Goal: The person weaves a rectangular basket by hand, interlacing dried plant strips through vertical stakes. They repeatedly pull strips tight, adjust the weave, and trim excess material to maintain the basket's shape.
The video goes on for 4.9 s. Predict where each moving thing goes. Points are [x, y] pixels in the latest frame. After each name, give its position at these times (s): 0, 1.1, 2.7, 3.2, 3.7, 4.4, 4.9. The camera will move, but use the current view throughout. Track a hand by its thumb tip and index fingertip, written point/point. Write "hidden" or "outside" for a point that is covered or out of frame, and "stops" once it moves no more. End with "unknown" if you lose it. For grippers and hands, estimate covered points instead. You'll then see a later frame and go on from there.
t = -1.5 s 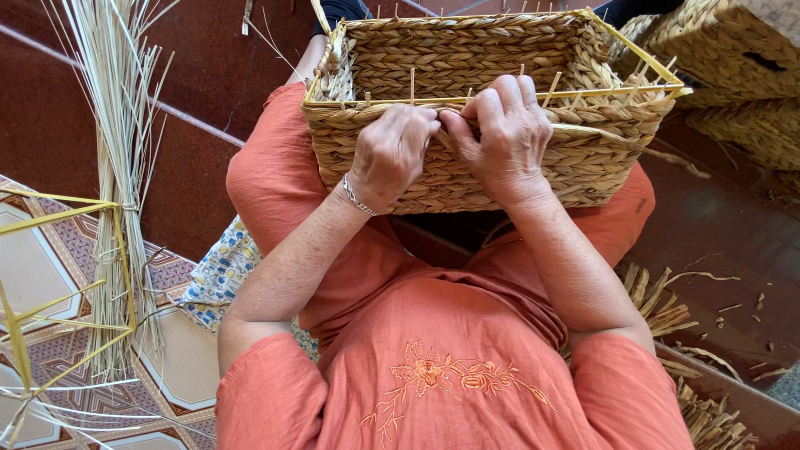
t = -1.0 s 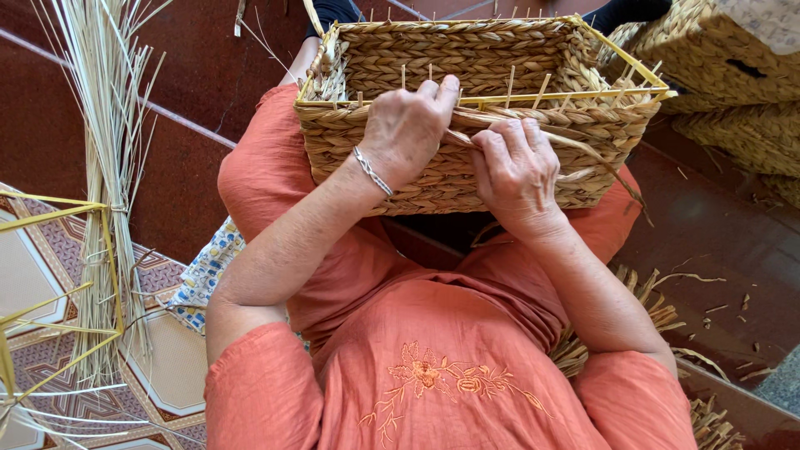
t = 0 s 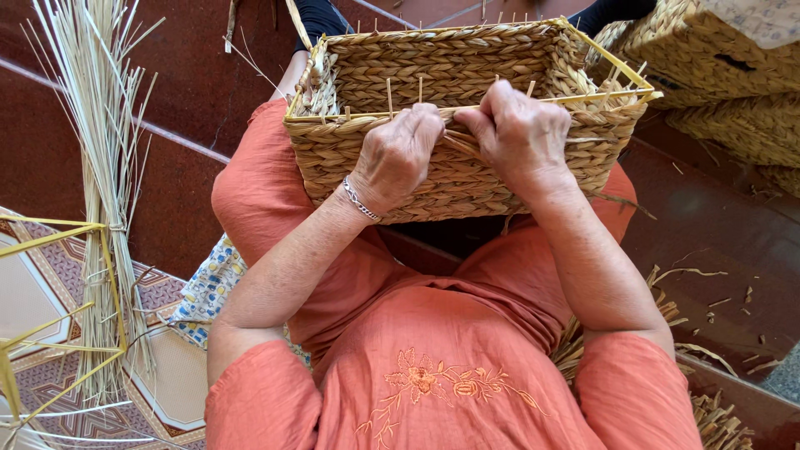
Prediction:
dried plant strip: [481, 131] [582, 171] [477, 129] [425, 66] [495, 43] [508, 143] [490, 156]
left hand: [436, 122]/[436, 120] [450, 113]/[452, 110] [447, 94]/[447, 93] [422, 28]/[382, 35] [493, 106]/[474, 111] [512, 134]/[514, 127] [487, 116]/[487, 113]
right hand: [458, 114]/[491, 117] [693, 194]/[705, 195] [450, 132]/[475, 110] [456, 137]/[455, 117] [455, 139]/[452, 130] [490, 188]/[484, 182] [508, 195]/[507, 190]

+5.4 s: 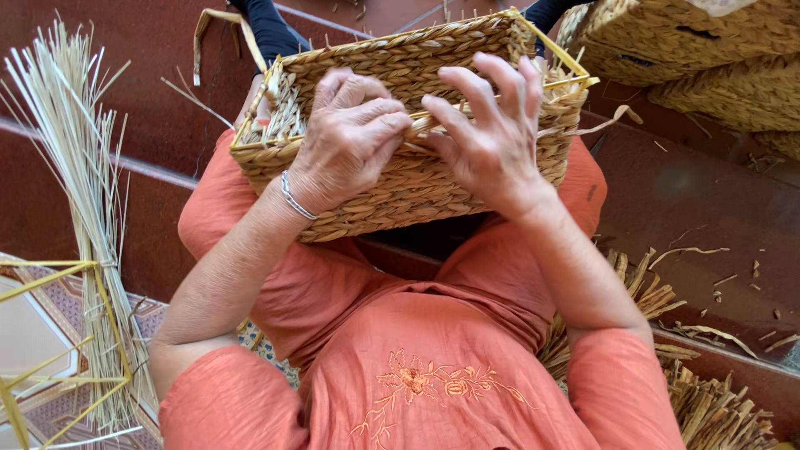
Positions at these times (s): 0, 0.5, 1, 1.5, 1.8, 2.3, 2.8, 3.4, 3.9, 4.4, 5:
rectangular woven basket: [410, 127] [410, 126] [412, 126] [408, 130] [408, 130] [407, 127] [410, 125] [409, 125] [410, 127] [406, 127] [407, 177]
dried plant strip: [422, 140] [432, 131] [469, 147] [477, 130] [477, 124] [447, 119] [457, 141] [476, 143] [487, 150] [482, 141] [472, 165]
left hand: [398, 131]/[401, 120] [389, 128]/[407, 90] [409, 115]/[410, 107] [408, 118]/[418, 92] [411, 128]/[426, 101] [445, 144]/[433, 114] [427, 132]/[421, 133] [435, 95]/[445, 67] [463, 140]/[468, 104] [453, 119]/[444, 119] [427, 135]/[427, 136]
right hand: [440, 131]/[438, 106] [441, 148]/[463, 155] [511, 172]/[529, 179] [485, 167]/[497, 147] [478, 153]/[480, 145] [455, 114]/[460, 97] [445, 109]/[481, 111] [485, 150]/[501, 135] [488, 110]/[500, 106] [483, 115]/[514, 116] [621, 247]/[625, 251]

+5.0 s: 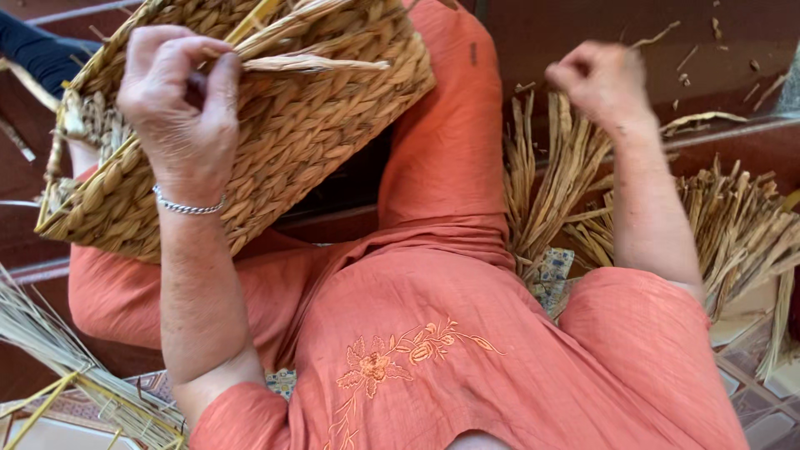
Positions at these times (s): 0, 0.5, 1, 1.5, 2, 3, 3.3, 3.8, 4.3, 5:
rectangular woven basket: [244, 119] [245, 103] [220, 65] [209, 60] [214, 56] [211, 57] [208, 55] stops
dried plant strip: [306, 63] [304, 65] [315, 31] hidden hidden hidden hidden hidden hidden hidden
dried plant strip: [525, 156] [528, 124] outside [247, 5] outside outside outside outside outside outside
left hand: [231, 57]/[226, 58] [226, 59]/[221, 59] [244, 41]/[236, 40] [258, 56]/[252, 41] outside [272, 3]/outside [276, 0]/outside outside [276, 16]/outside outside
right hand: [543, 63]/[551, 65] [515, 83]/[518, 77] outside [260, 7]/outside [308, 28]/outside outside outside outside outside outside

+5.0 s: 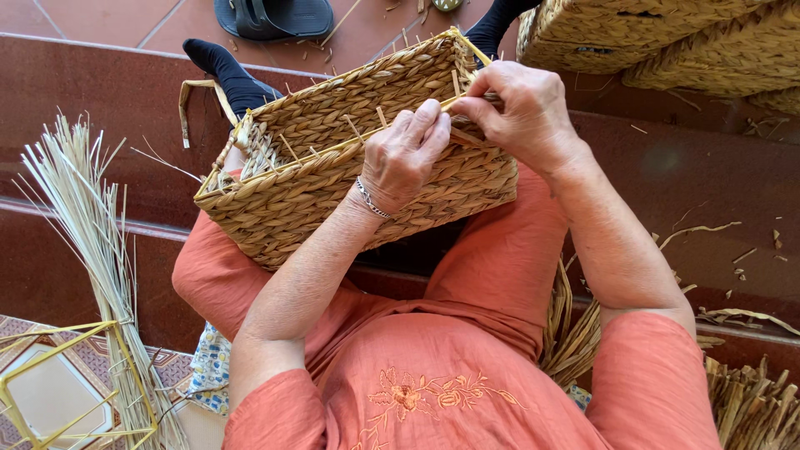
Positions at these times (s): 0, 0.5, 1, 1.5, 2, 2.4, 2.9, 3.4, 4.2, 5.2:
rectangular woven basket: [360, 148] [360, 146] [360, 146] [358, 154] [362, 150] [363, 149] [366, 149] [365, 149] [354, 188] [372, 193]
dried plant strip: [465, 131] [457, 124] [499, 110] [465, 119] [512, 144] [474, 120] [486, 129] [496, 115] [474, 201] [470, 216]
left hand: [438, 128]/[442, 117] [435, 98]/[430, 96] [451, 106]/[459, 89] [470, 135]/[465, 112] [461, 124]/[461, 88] [467, 109]/[456, 78] [417, 97]/[411, 88] [229, 181]/[176, 174] [320, 177]/[303, 153] [433, 189]/[432, 172]
right hand: [455, 104]/[477, 94] [463, 110]/[488, 112] [476, 144]/[469, 127] [468, 108]/[480, 106] [470, 104]/[475, 98] [466, 99]/[494, 100] [480, 101]/[515, 106] [495, 77]/[520, 89] [499, 172]/[507, 179] [596, 248]/[595, 252]

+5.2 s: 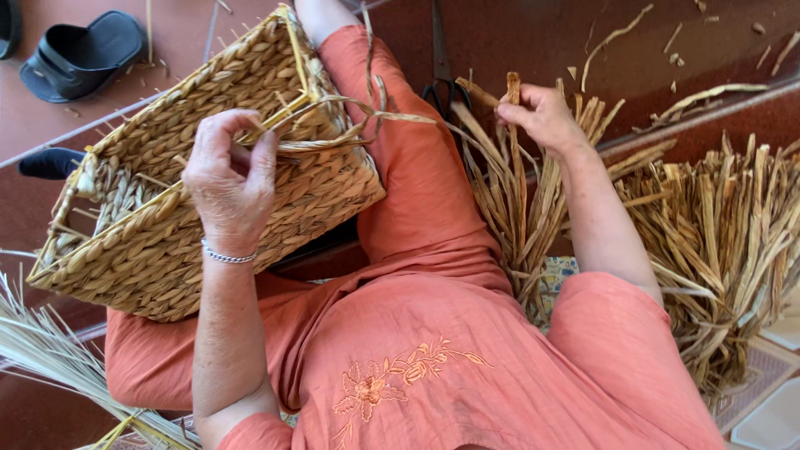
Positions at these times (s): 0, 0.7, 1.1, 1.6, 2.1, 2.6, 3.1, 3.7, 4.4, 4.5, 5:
rectangular woven basket: [212, 175] [187, 172] [187, 172] [180, 167] [178, 170] [177, 168] [180, 170] [177, 168] [183, 163] [184, 165] [192, 169]
dried plant strip: [328, 143] [317, 130] [317, 130] [316, 121] [319, 127] hidden hidden hidden hidden hidden hidden
long dried plant strip: [515, 144] [443, 175] [408, 173] [537, 87] [333, 97] [308, 107] [326, 87] [318, 89] [334, 100] [335, 98] [355, 105]
left hand: [271, 136]/[252, 121] [388, 165]/[384, 150] [378, 168]/[374, 157] [281, 137]/[270, 123] [287, 122]/[276, 119] [292, 139]/[285, 139] [276, 93]/[247, 59] [314, 126]/[307, 89] [301, 94]/[293, 99] [300, 91]/[290, 95] [301, 93]/[289, 73]
right hand: [492, 102]/[496, 106] [428, 162]/[410, 165] [405, 173]/[401, 192] outside [327, 96]/[333, 87] [295, 110]/[303, 102] [351, 126]/[351, 100] [316, 85]/[326, 74] [333, 91]/[349, 76] [343, 87]/[355, 73] [373, 110]/[368, 91]

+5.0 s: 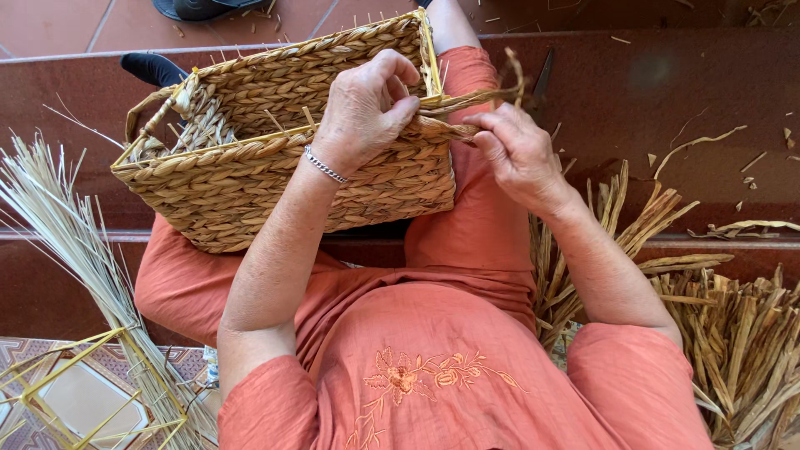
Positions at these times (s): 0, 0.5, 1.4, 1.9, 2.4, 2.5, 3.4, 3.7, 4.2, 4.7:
long dried plant strip: [456, 127] [461, 136] [470, 135] [573, 69] [462, 41] [439, 42] [429, 53] [428, 58] [332, 129] [338, 194]
left hand: [412, 100]/[410, 79] [415, 99]/[412, 82] [407, 104]/[408, 89] [416, 107]/[415, 88] [420, 136]/[427, 128] [420, 139]/[428, 128] [426, 133]/[452, 119] [429, 144]/[455, 129] [431, 132]/[444, 130] [436, 128]/[428, 141]
right hand: [470, 138]/[471, 119] [481, 148]/[488, 140] [510, 137]/[493, 127] [523, 120]/[519, 85] [455, 113]/[465, 100] [448, 115]/[453, 103] [441, 134]/[454, 123] [447, 133]/[458, 116] [458, 120]/[454, 109] [441, 137]/[434, 113]

